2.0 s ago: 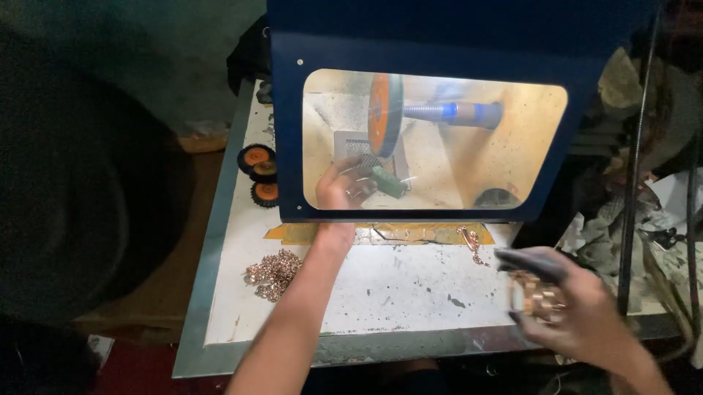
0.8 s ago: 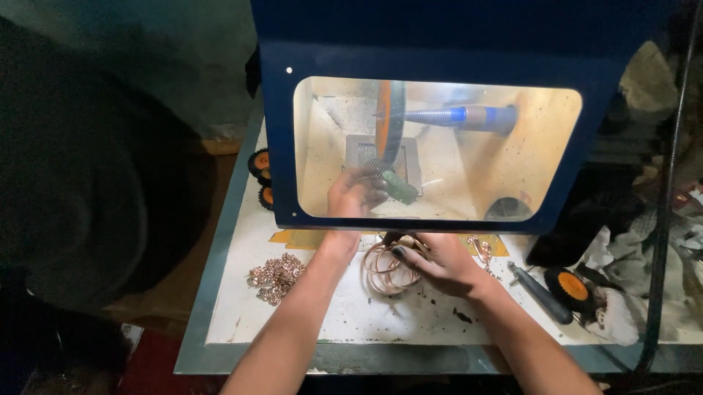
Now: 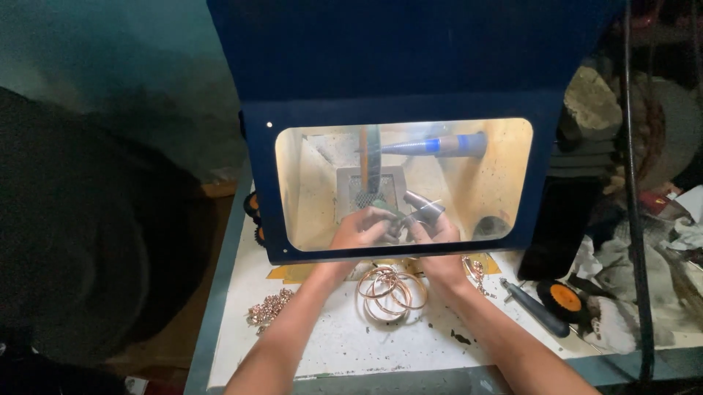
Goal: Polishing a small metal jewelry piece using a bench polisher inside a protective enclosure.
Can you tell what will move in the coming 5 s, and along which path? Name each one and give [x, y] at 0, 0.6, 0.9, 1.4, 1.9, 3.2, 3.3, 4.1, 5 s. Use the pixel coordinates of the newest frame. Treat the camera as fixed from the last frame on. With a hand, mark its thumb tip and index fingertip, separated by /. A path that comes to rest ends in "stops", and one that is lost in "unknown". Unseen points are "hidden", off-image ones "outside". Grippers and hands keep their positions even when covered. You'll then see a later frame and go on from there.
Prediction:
small metal jewelry piece: [395, 225] [379, 211] [359, 210] [363, 218] [357, 219] [350, 217] [349, 217] [353, 215] [357, 212]
green polishing compound bar: [383, 208] [383, 208] [383, 209] [382, 209] [377, 220] [382, 207] [382, 206] [380, 228] [389, 229]
dark tapered finger guard: [423, 204] [409, 195] [396, 195] hidden hidden [410, 193] [411, 193] [397, 209] [382, 207]
left hand: [394, 224]/[398, 213] [377, 219]/[374, 204] [363, 216]/[358, 201] [361, 214]/[357, 201] [353, 209]/[354, 194] [341, 201]/[347, 201] [345, 202]/[349, 201] [346, 201]/[347, 199] [342, 203]/[352, 199]
right hand: [407, 217]/[411, 192] [379, 205]/[390, 192] [368, 206]/[379, 187] [383, 224]/[392, 221] [386, 233]/[389, 215] [372, 206]/[393, 182] [375, 206]/[396, 184] [385, 222]/[392, 223] [384, 209]/[370, 203]

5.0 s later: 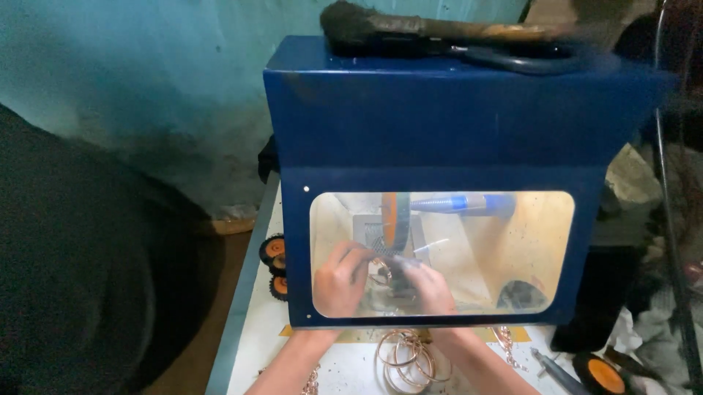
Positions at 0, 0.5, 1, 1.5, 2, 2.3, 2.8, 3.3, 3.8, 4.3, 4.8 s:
dark tapered finger guard: [404, 263] [435, 302] outside outside outside outside hidden hidden hidden hidden hidden
left hand: [362, 258]/[374, 255] [366, 260]/[372, 256] [367, 262]/[374, 259] [369, 264]/[375, 259] [367, 262]/[376, 260] [371, 263]/[376, 261] [370, 262]/[376, 259] [367, 255]/[373, 254] [380, 260]/[379, 250] stops
right hand: [406, 267]/[390, 257] [451, 314]/[420, 304] outside outside outside/[537, 388] outside [557, 390]/[560, 356] [375, 274]/[382, 263] [387, 257]/[385, 255] stops

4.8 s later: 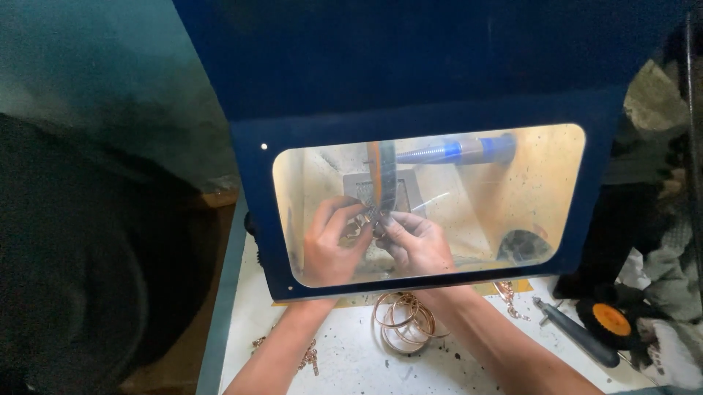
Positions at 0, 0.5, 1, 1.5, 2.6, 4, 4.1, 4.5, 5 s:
small metal jewelry piece: [371, 224] [383, 223] [377, 225] [376, 220] [374, 219] [359, 236] stops
black smartphone: [602, 244] [602, 244] [602, 244] [602, 244] [602, 244] [602, 244] [602, 244] [602, 244] [618, 229]
left hand: [370, 220]/[364, 208] [375, 227]/[379, 224] [373, 221]/[370, 215] [373, 222]/[371, 214] [372, 221]/[367, 213] [353, 230]/[349, 231] [349, 231]/[347, 232] [343, 229]/[342, 233] [346, 230]/[345, 223]
right hand: [378, 218]/[373, 215] [381, 225]/[380, 220] [384, 217]/[378, 217] [379, 218]/[372, 218] [383, 213]/[373, 217] [410, 288]/[412, 253] [452, 295]/[469, 275] [539, 256]/[656, 232] [552, 236]/[643, 241]

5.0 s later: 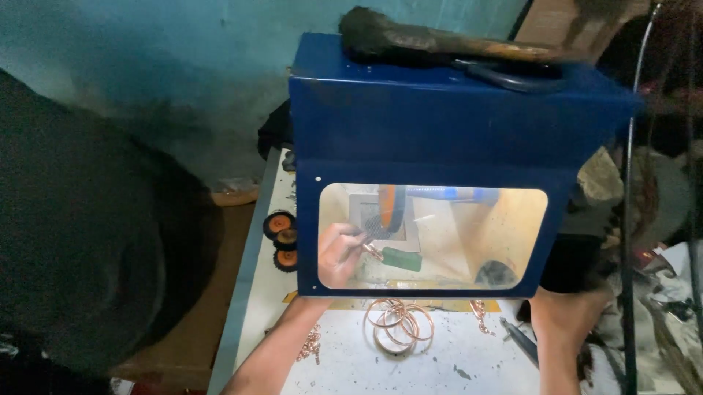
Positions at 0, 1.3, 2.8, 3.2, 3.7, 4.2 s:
small metal jewelry piece: [372, 251] [379, 250] [382, 236] [381, 238] [386, 242] [393, 247]
left hand: [366, 246]/[365, 240] [374, 242]/[370, 239] [381, 238]/[377, 228] [385, 238]/[379, 229] [386, 244]/[384, 236] [386, 243]/[389, 237]
right hand: [524, 269]/[590, 280] [523, 290]/[613, 292] [384, 237]/[384, 231] [390, 240]/[385, 235] [390, 239]/[382, 237] [398, 251]/[392, 245]

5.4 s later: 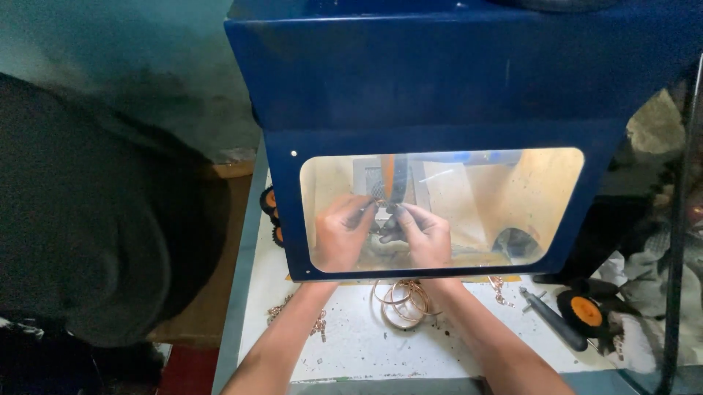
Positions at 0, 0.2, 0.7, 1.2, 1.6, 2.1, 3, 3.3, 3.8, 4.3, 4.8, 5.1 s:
small metal jewelry piece: [382, 208] [383, 208] [381, 206] [382, 209] [392, 213] [389, 207] [392, 212] [395, 214] [387, 207] [381, 203] [391, 215] [393, 218]
left hand: [375, 204]/[376, 198] [374, 204]/[375, 197] [372, 200]/[375, 193] [373, 201]/[378, 198] [382, 207]/[385, 203] [379, 204]/[381, 199] [384, 207]/[383, 201] [385, 209]/[391, 202] [379, 203]/[378, 201] [371, 198]/[375, 193] [383, 216]/[377, 201] [384, 218]/[375, 202]
right hand: [394, 208]/[385, 205] [397, 209]/[388, 205] [393, 207]/[382, 202] [386, 210]/[383, 200] [398, 217]/[392, 215] [402, 208]/[394, 202] [395, 214]/[388, 208] [400, 218]/[397, 211] [401, 207]/[394, 203] [392, 207]/[385, 201] [398, 218]/[394, 216] [403, 219]/[395, 218]

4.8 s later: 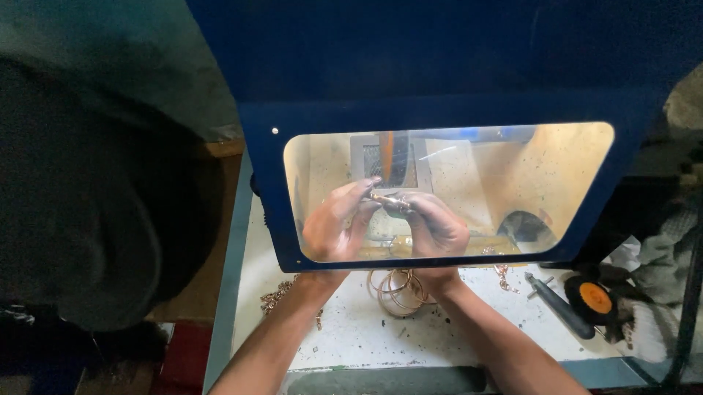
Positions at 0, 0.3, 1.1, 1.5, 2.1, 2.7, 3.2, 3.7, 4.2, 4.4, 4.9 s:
left hand: [381, 201]/[374, 185] [381, 203]/[371, 186] [385, 205]/[376, 191] [384, 200]/[376, 187] [382, 197]/[375, 184] [371, 195]/[365, 177] [377, 195]/[351, 173] [388, 209]/[375, 189] [374, 198]/[352, 173] [377, 197]/[359, 172] [375, 186]/[376, 181]
right hand: [397, 203]/[393, 201] [402, 204]/[393, 203] [420, 200]/[404, 198] [415, 202]/[405, 194] [400, 209]/[399, 197] [392, 214]/[404, 201] [402, 199]/[399, 192] [394, 198]/[395, 190] [397, 201]/[395, 187] [401, 203]/[397, 188] [391, 198]/[387, 186]

